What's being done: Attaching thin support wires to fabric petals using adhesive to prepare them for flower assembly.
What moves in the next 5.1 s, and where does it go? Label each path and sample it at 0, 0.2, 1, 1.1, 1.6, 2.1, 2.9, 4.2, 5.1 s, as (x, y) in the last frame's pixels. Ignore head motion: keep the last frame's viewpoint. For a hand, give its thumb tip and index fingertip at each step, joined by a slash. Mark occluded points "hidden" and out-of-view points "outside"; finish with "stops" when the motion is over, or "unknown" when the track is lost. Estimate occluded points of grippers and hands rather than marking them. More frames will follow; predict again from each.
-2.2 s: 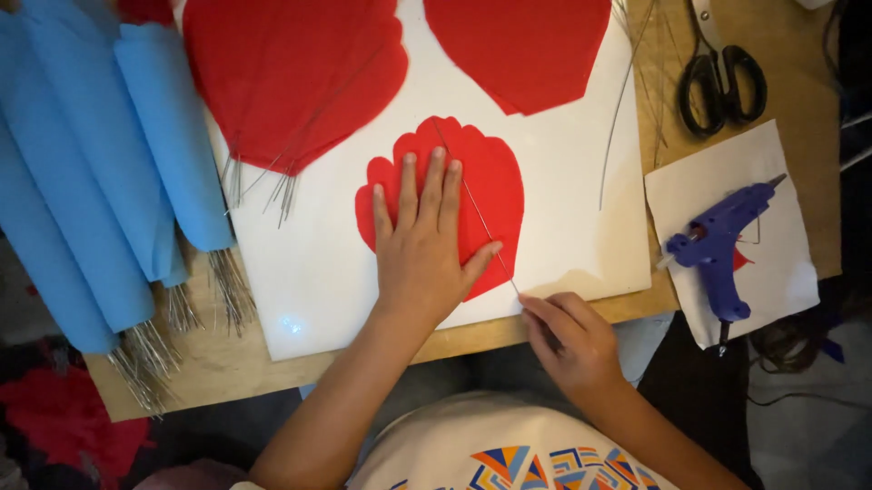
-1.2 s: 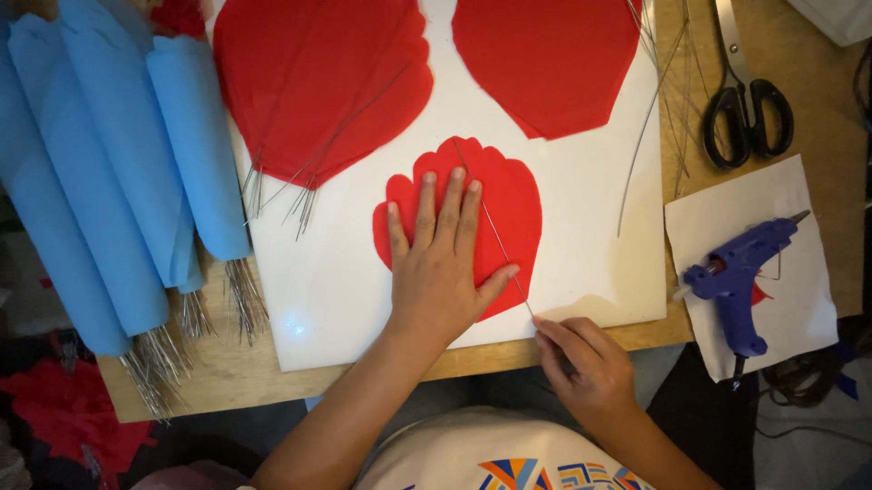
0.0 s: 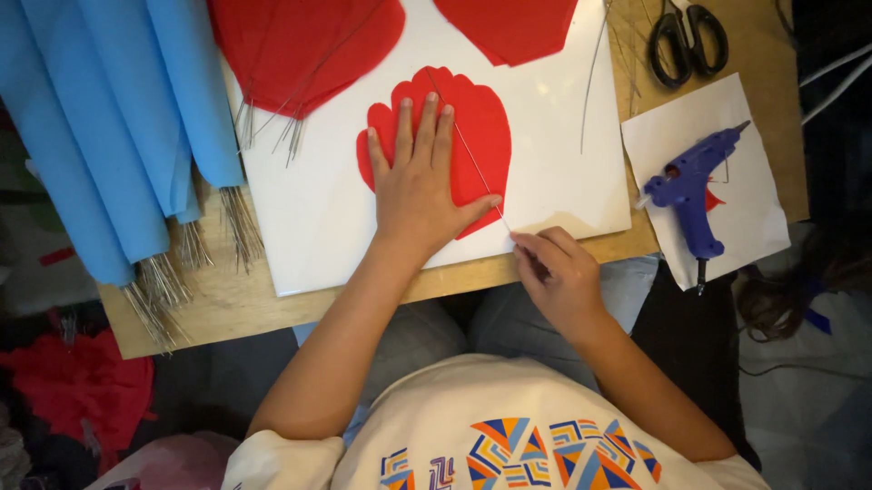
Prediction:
thin metal support wire: (470, 154) (469, 154) (470, 152) (470, 154) (470, 155) (469, 154) (472, 182) stops
blue hot glue gun: (688, 184) (688, 184) (688, 184) (688, 184) (688, 184) (688, 184) (688, 184) (741, 174) outside
left hand: (502, 199)/(445, 106) (500, 200)/(444, 106) (501, 200)/(445, 107) (501, 200)/(445, 106) (496, 196)/(442, 101) (498, 197)/(444, 100) (503, 217)/(451, 123) (504, 229)/(454, 133) (502, 227)/(451, 134)
right hand: (520, 247)/(514, 237) (519, 248)/(514, 238) (521, 247)/(514, 237) (520, 247)/(513, 236) (517, 244)/(510, 228) (519, 242)/(511, 225) (748, 212)/(755, 193) (717, 208)/(753, 190) outside/(871, 216)

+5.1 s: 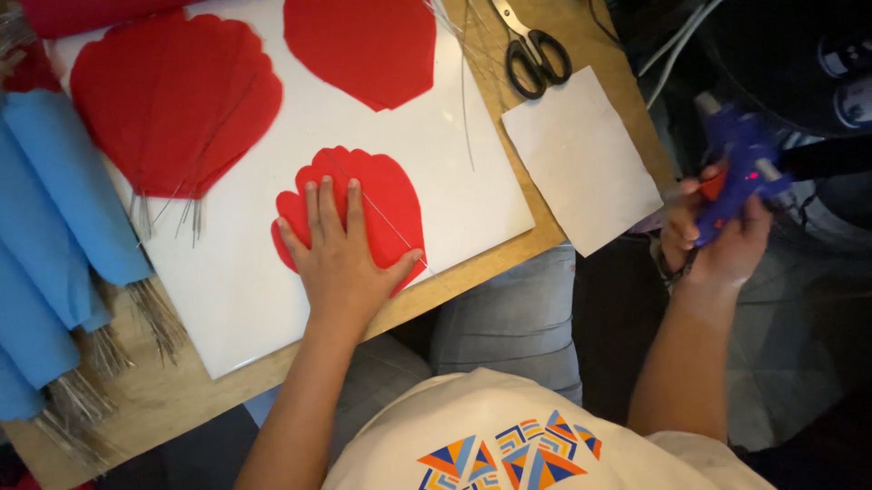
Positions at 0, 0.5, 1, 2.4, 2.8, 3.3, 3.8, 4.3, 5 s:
blue hot glue gun: (738, 166) (854, 211) (489, 188) (381, 156) stops
right hand: (754, 198)/(710, 175) (806, 245)/(766, 216) (486, 214)/(472, 203) (382, 177)/(396, 192) (383, 175)/(395, 192) (382, 174)/(397, 192) (379, 174)/(398, 192) stops

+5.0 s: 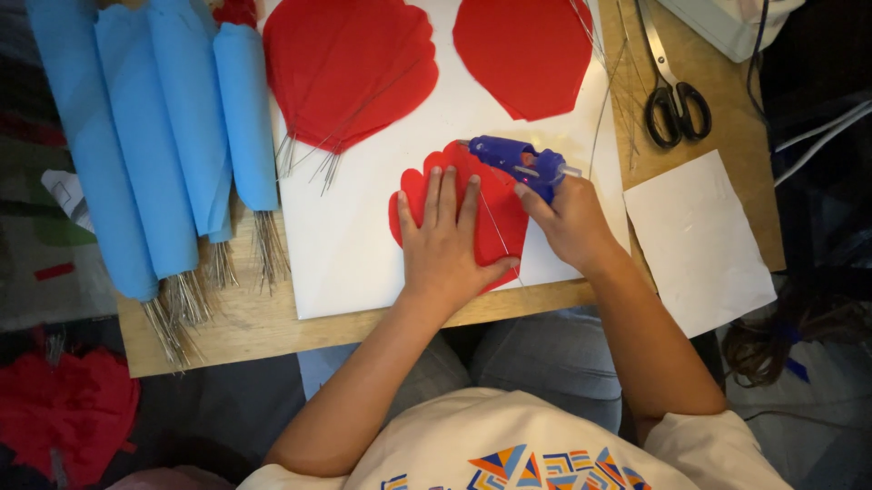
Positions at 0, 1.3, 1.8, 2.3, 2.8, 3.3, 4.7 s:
blue hot glue gun: (523, 161) (524, 162) (526, 165) (536, 172) (518, 163) (716, 223) (697, 253)
right hand: (514, 180)/(533, 203) (517, 188)/(532, 200) (520, 190)/(535, 204) (524, 198)/(534, 184) (525, 203)/(539, 166) (678, 245)/(724, 229) (528, 72)/(520, 66)

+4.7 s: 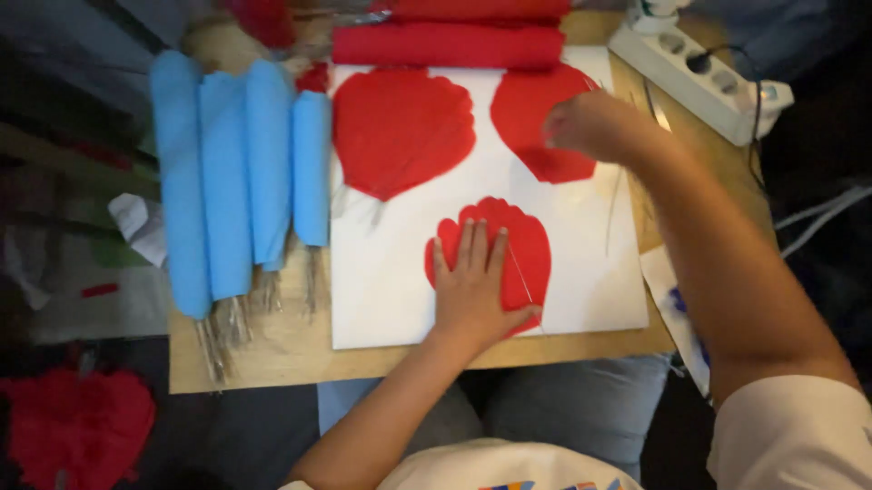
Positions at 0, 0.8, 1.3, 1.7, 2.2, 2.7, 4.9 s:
narrow red fabric strip: hidden hidden hidden hidden hidden (572, 96) (603, 11)
right hand: (555, 143)/(548, 137) (367, 37)/(361, 28) unknown

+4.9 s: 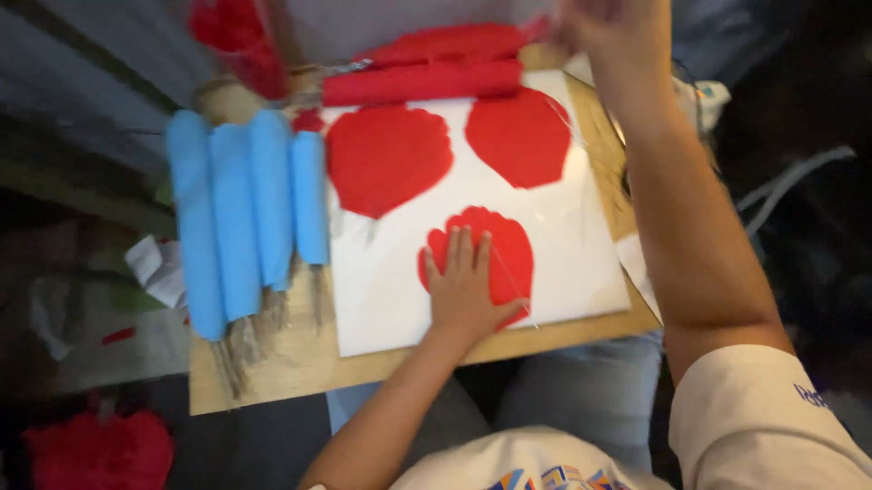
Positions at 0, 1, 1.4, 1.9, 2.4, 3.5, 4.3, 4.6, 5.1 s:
narrow red fabric strip: (534, 30) (583, 326) (589, 300) (559, 301) (525, 281) (502, 215) (488, 210) stops
left hand: (523, 306)/(484, 235) (530, 304)/(492, 237) (529, 305)/(492, 237) (529, 305)/(491, 237) (526, 303)/(488, 238) (529, 287)/(485, 229) (531, 286)/(487, 232) (528, 280)/(488, 231) (529, 278)/(488, 227)
right hand: (572, 54)/(566, 63) (554, 252)/(568, 260) (588, 254)/(585, 250) (550, 250)/(552, 248) (485, 217)/(487, 216) (479, 204)/(486, 209) (487, 208)/(484, 203) stops

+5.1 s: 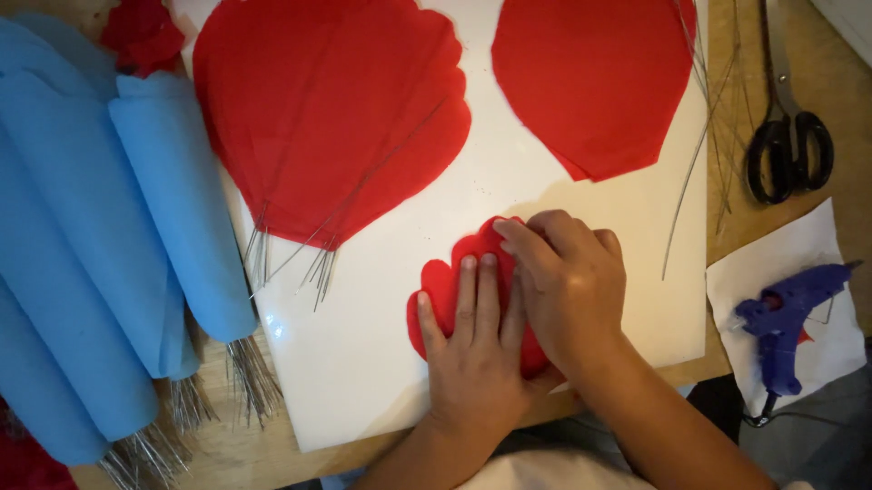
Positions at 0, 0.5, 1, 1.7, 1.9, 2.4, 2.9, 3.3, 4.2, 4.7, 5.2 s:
small scalloped red fabric petal: (495, 302) (495, 302) (495, 302) (502, 350) (502, 338) (536, 383) (553, 448) outside outside outside outside
thin metal support wire: (543, 335) (543, 335) (543, 335) (566, 392) (552, 372) (626, 408) (645, 486) outside outside outside hidden
narrow red fabric strip: (512, 225) (515, 227) (557, 336) (560, 364) (551, 349) (584, 417) (595, 489) outside outside outside outside
left hand: (575, 357)/(517, 273) (568, 365)/(515, 275) (577, 393)/(525, 303) (486, 295)/(483, 292) (489, 295)/(475, 272) (524, 370)/(525, 363) (589, 464)/(580, 429) outside outside outside outside
right hand: (522, 240)/(505, 225) (509, 253)/(501, 221) (564, 233)/(604, 236) (533, 340)/(558, 279) (579, 300)/(597, 274) (623, 361)/(620, 304) (591, 447)/(646, 405) outside outside outside outside

